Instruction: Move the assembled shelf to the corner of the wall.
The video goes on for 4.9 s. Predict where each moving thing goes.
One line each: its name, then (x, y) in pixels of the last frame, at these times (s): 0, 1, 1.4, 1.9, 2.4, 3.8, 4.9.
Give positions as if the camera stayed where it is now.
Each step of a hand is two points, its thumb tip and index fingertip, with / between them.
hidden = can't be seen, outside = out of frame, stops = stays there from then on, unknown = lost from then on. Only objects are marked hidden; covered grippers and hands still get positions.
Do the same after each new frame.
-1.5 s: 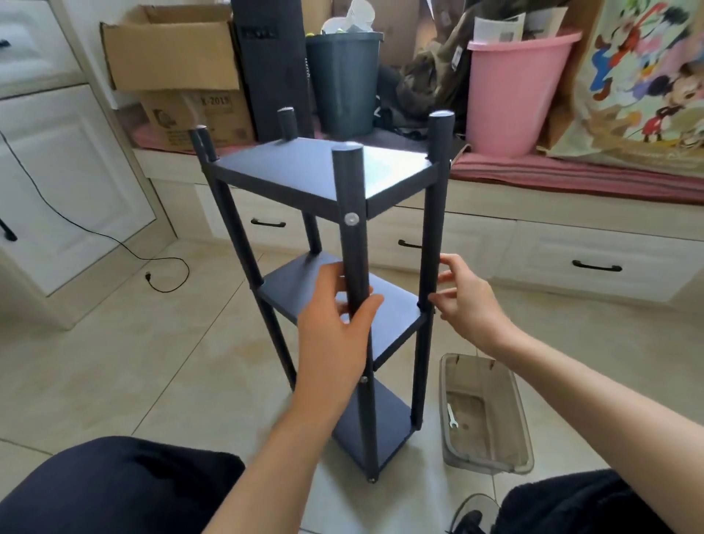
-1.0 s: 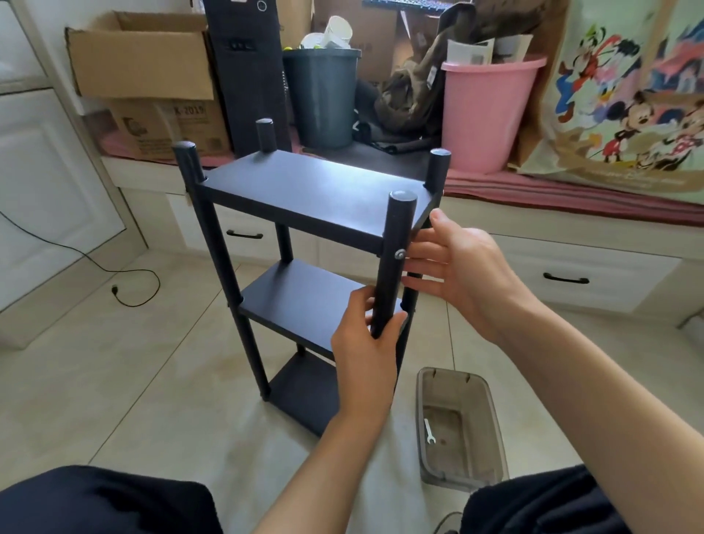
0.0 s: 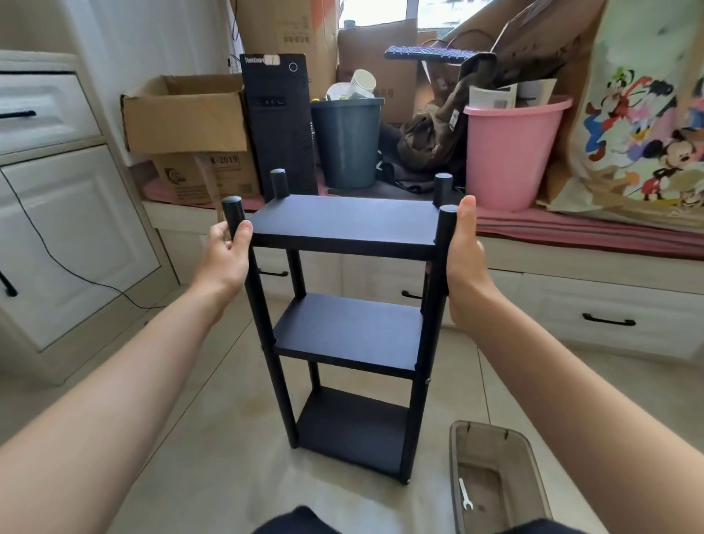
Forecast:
black three-tier shelf: (350, 325) (341, 169) outside outside hidden outside outside
left hand: (245, 218)/(238, 222) (259, 140)/(265, 137) outside outside outside outside outside
right hand: (461, 194)/(411, 234) (430, 111)/(401, 142) outside/(442, 2) outside unknown

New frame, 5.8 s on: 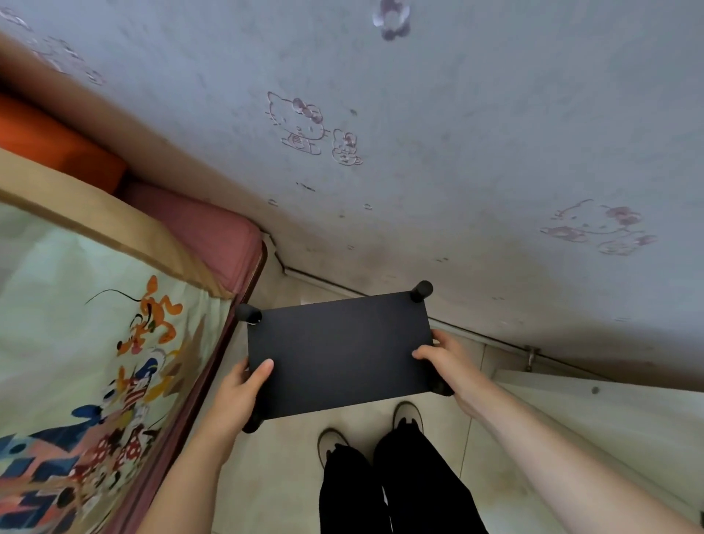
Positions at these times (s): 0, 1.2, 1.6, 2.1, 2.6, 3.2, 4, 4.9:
black three-tier shelf: (341, 356) (339, 309) (329, 309) (324, 303) (327, 277) (314, 268) (312, 273) (323, 274)
left hand: (269, 358)/(264, 347) (282, 263)/(267, 255) (265, 268)/(259, 259) (243, 315)/(243, 316) (245, 289)/(245, 286) (230, 278)/(232, 277) (267, 294)/(262, 299) (373, 310)/(324, 311)
right hand: (414, 355)/(413, 337) (414, 314)/(411, 304) (418, 309)/(431, 301) (418, 282)/(418, 291) (422, 259)/(419, 276) (404, 241)/(403, 253) (399, 258)/(403, 274) (394, 267)/(393, 283)

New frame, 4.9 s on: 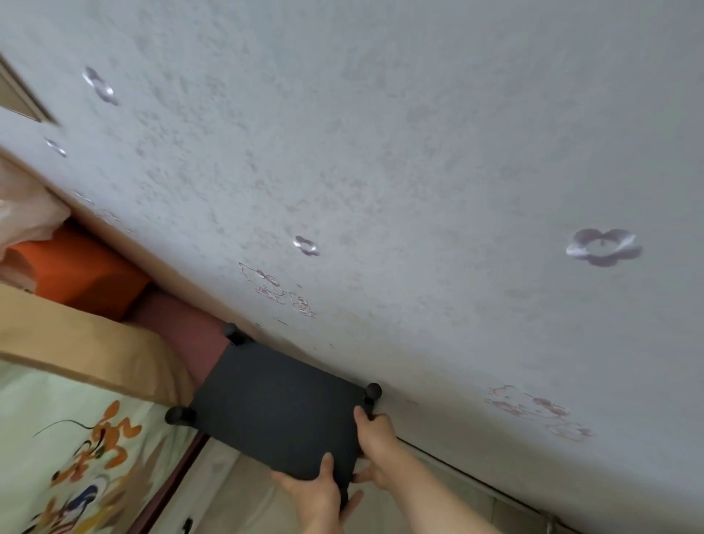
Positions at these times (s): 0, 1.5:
black three-tier shelf: (282, 410) (281, 428)
left hand: (330, 455)/(281, 449) (307, 513)/(294, 493)
right hand: (358, 408)/(360, 422) (390, 480)/(386, 484)

